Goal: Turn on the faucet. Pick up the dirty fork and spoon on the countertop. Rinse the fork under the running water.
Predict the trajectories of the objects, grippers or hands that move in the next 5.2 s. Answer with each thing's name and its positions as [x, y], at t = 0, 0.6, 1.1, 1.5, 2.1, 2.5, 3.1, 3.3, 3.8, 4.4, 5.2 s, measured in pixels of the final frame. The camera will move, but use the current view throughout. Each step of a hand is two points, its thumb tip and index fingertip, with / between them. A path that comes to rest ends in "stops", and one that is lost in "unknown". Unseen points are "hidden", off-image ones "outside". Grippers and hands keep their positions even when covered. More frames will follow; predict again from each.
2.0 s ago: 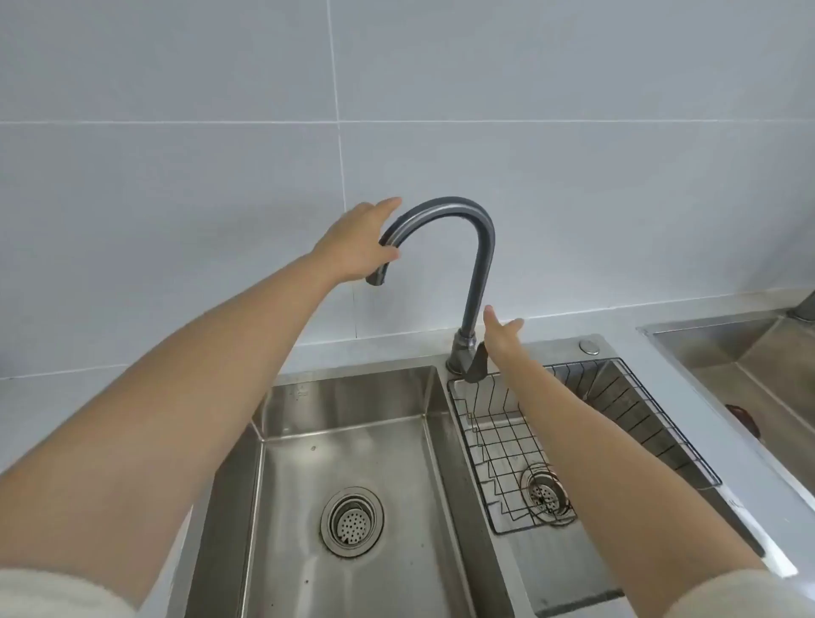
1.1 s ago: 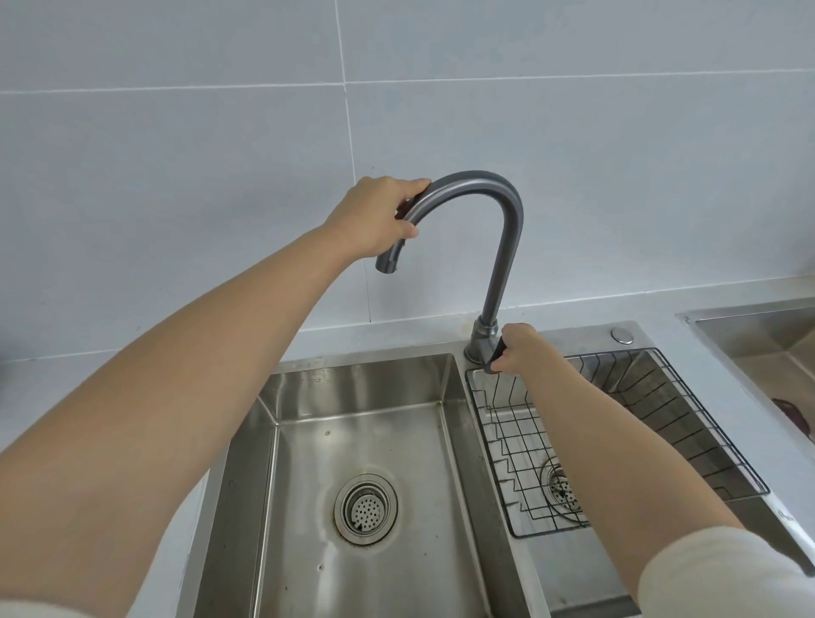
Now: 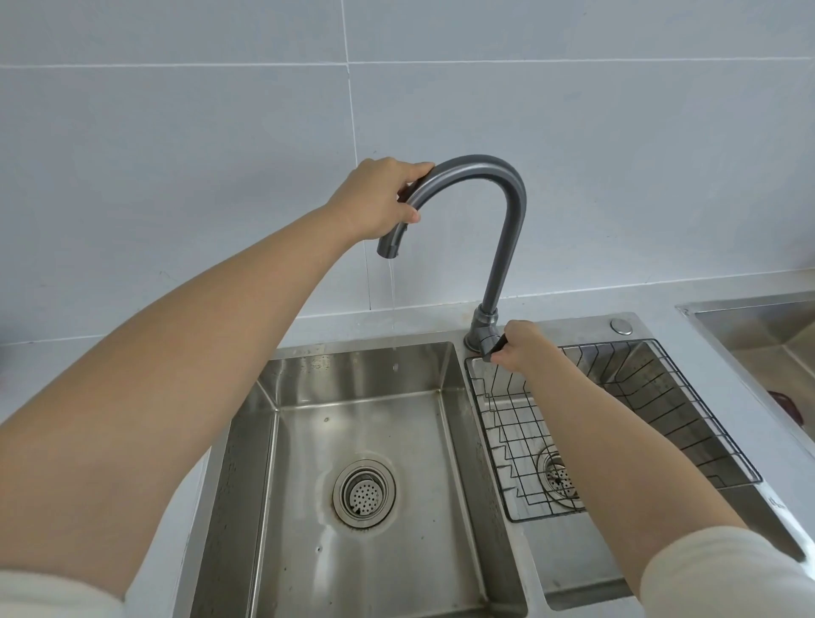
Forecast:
twisted metal bar spoon with fork end: hidden hidden hidden [84, 550] [84, 550] [84, 550] [56, 577] [56, 572] [94, 534] [304, 473] [304, 351]
left hand: [417, 218]/[436, 172] [417, 210]/[436, 160] [380, 265]/[360, 203] [280, 343]/[238, 286] [93, 555]/[43, 530] [108, 575]/[91, 582] [93, 606]/[98, 579] [95, 605]/[99, 578] [149, 530]/[150, 540] [319, 482]/[320, 499] [284, 363]/[284, 371]
right hand: [503, 337]/[498, 331] [511, 324]/[498, 330] [425, 302]/[467, 260] [336, 330]/[369, 261] [129, 484]/[155, 408] [132, 506]/[153, 486] [131, 503]/[113, 512] [136, 504]/[116, 510] [167, 453]/[167, 453] [343, 415]/[340, 422] [405, 307]/[386, 317]

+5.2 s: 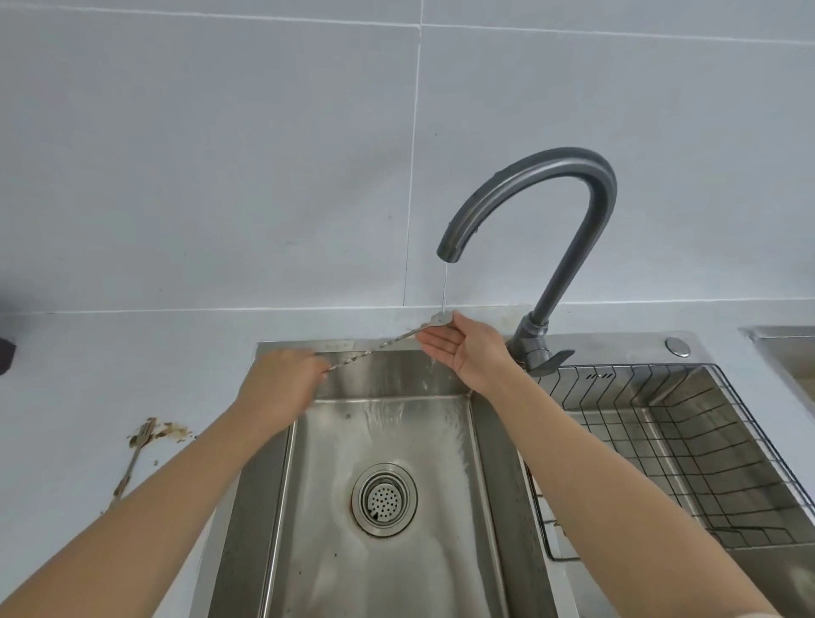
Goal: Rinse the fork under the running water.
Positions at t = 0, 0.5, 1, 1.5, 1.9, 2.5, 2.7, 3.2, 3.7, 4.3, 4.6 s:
twisted metal bar spoon with fork end: [346, 362] [354, 338] [360, 341] [359, 334] [362, 326] [379, 319] [366, 323] [351, 322] [381, 317] [394, 313] [385, 320]
left hand: [317, 367]/[316, 374] [268, 403]/[294, 382] [269, 397]/[299, 382] [275, 380]/[308, 363] [274, 373]/[306, 359] [288, 366]/[324, 349] [275, 365]/[310, 351] [262, 366]/[297, 351] [296, 362]/[330, 349] [310, 357]/[340, 347] [294, 366]/[328, 351]
right hand: [452, 313]/[430, 323] [431, 316]/[434, 313] [433, 306]/[437, 304] [440, 303]/[429, 309] [438, 306]/[434, 299] [454, 297]/[439, 301] [446, 303]/[437, 306] [439, 303]/[425, 306] [434, 302]/[426, 308] [449, 298]/[426, 305] [411, 313]/[419, 315]

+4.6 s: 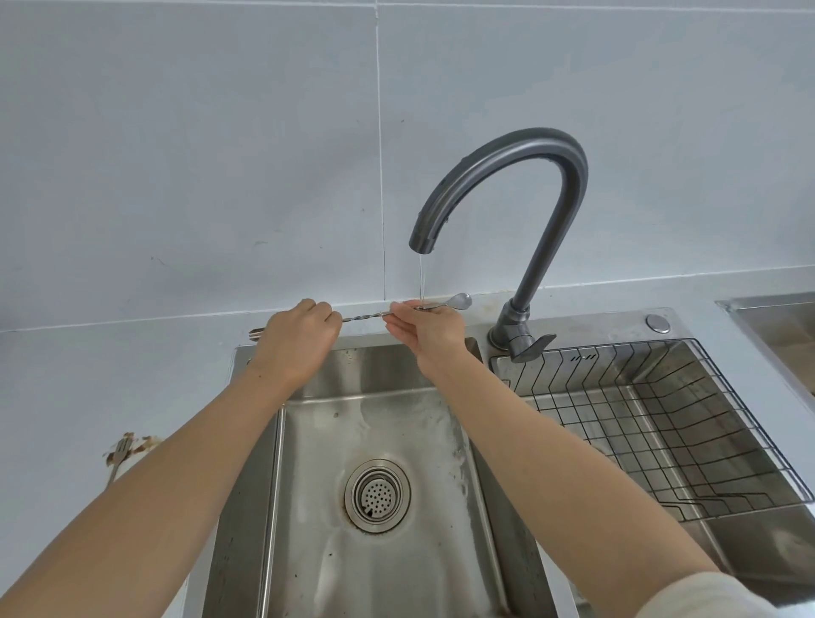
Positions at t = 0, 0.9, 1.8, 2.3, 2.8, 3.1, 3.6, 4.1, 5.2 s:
twisted metal bar spoon with fork end: [360, 317] [309, 324] [373, 282] [382, 285] [391, 288] [393, 290] [399, 292] [425, 285] [415, 313]
left hand: [272, 370]/[306, 352] [209, 372]/[248, 354] [342, 327]/[350, 321] [434, 309]/[437, 312] [430, 317]/[432, 321] [424, 313]/[429, 325] [409, 323]/[418, 329] [405, 339]/[405, 342] [377, 354]/[384, 365]
right hand: [390, 307]/[397, 309] [399, 309]/[397, 320] [430, 301]/[432, 316] [435, 315]/[441, 329] [434, 329]/[436, 337] [430, 332]/[428, 343] [398, 316]/[395, 310] [406, 312]/[415, 307] [405, 310]/[416, 306]

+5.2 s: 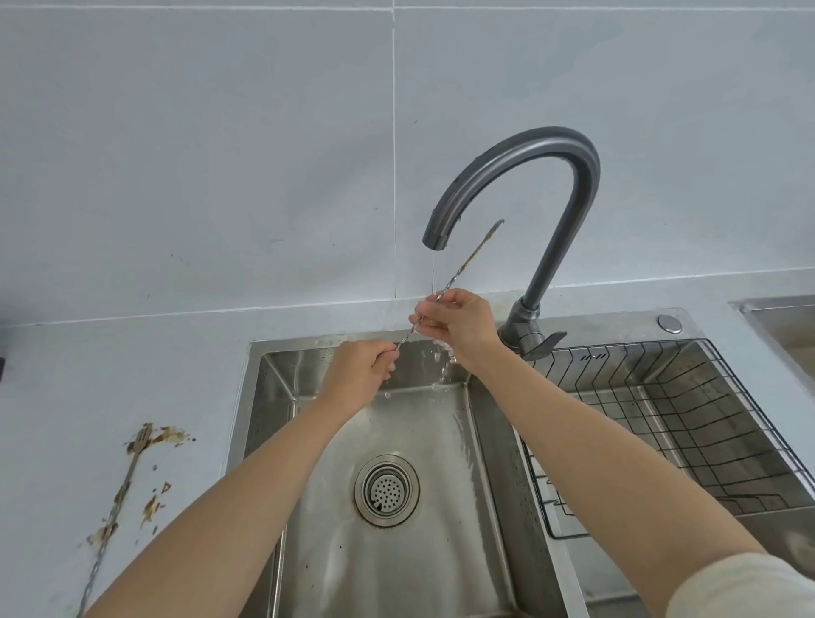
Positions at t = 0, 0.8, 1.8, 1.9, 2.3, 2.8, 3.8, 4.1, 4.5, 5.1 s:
twisted metal bar spoon with fork end: [427, 310] [416, 320] [409, 339] [406, 342] [389, 358] [382, 363] [357, 368] [353, 370] [354, 369] [360, 361]
left hand: [389, 349]/[395, 360] [390, 367]/[385, 367] [376, 385]/[377, 394] [374, 391]/[375, 400] [355, 400]/[360, 414] [345, 405]/[347, 414] [310, 406]/[310, 426] [306, 404]/[306, 414] [307, 403]/[305, 408] [317, 400]/[315, 407]
right hand: [417, 306]/[427, 302] [417, 297]/[416, 302] [423, 303]/[422, 300] [420, 303]/[420, 301] [411, 307]/[409, 306] [413, 304]/[414, 305] [419, 294]/[410, 302] [426, 289]/[417, 300] [435, 303]/[421, 304] [420, 289]/[421, 291]

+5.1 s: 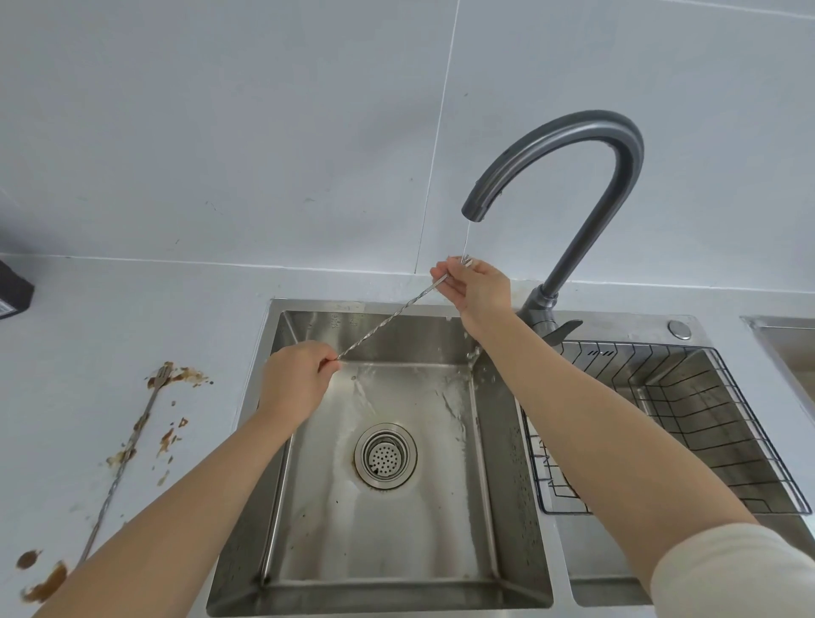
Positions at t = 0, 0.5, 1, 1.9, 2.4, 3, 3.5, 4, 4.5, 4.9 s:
twisted metal bar spoon with fork end: [382, 324] [407, 307] [422, 297] [448, 274] [474, 257] [519, 229] [530, 206] [493, 261] [458, 402] [459, 469]
left hand: [338, 356]/[334, 362] [366, 339]/[361, 347] [376, 333]/[368, 342] [395, 308]/[388, 311] [414, 301]/[408, 301] [449, 273]/[449, 278] [469, 274]/[470, 276] [453, 340]/[440, 356] [451, 477]/[446, 500] [449, 538]/[439, 541]
right hand: [448, 262]/[449, 263] [454, 253]/[447, 261] [450, 256]/[446, 258] [444, 260]/[440, 263] [440, 271]/[446, 261] [487, 235]/[483, 238] [501, 222]/[496, 215] [467, 261]/[463, 255] [446, 402]/[444, 403] [466, 466]/[464, 463]

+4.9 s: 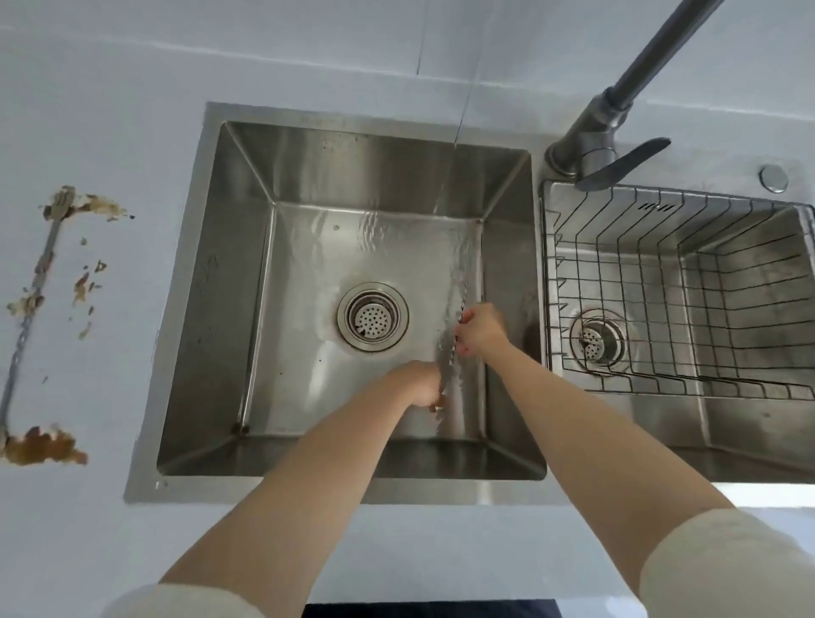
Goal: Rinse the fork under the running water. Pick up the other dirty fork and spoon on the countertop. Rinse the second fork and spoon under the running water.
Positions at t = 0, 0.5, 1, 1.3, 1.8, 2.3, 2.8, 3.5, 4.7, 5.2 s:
twisted metal bar spoon with fork end: [28, 319] [28, 319] [28, 319] [28, 319] [34, 325] [56, 313] [54, 279] [354, 203] [341, 49] [349, 53]
left hand: [438, 402]/[427, 404] [450, 419]/[441, 405] [372, 364]/[365, 376] [191, 335]/[204, 343] outside outside/[9, 342] outside [308, 230]/[314, 259] [185, 112]/[236, 72] unknown
right hand: [464, 332]/[462, 330] [461, 353]/[459, 356] [415, 296]/[432, 290] [286, 268]/[300, 271] [112, 304]/[87, 304] [60, 272]/[36, 275] [53, 221]/[35, 218] [379, 148]/[380, 142] [482, 49]/[478, 44] [506, 27]/[474, 34]

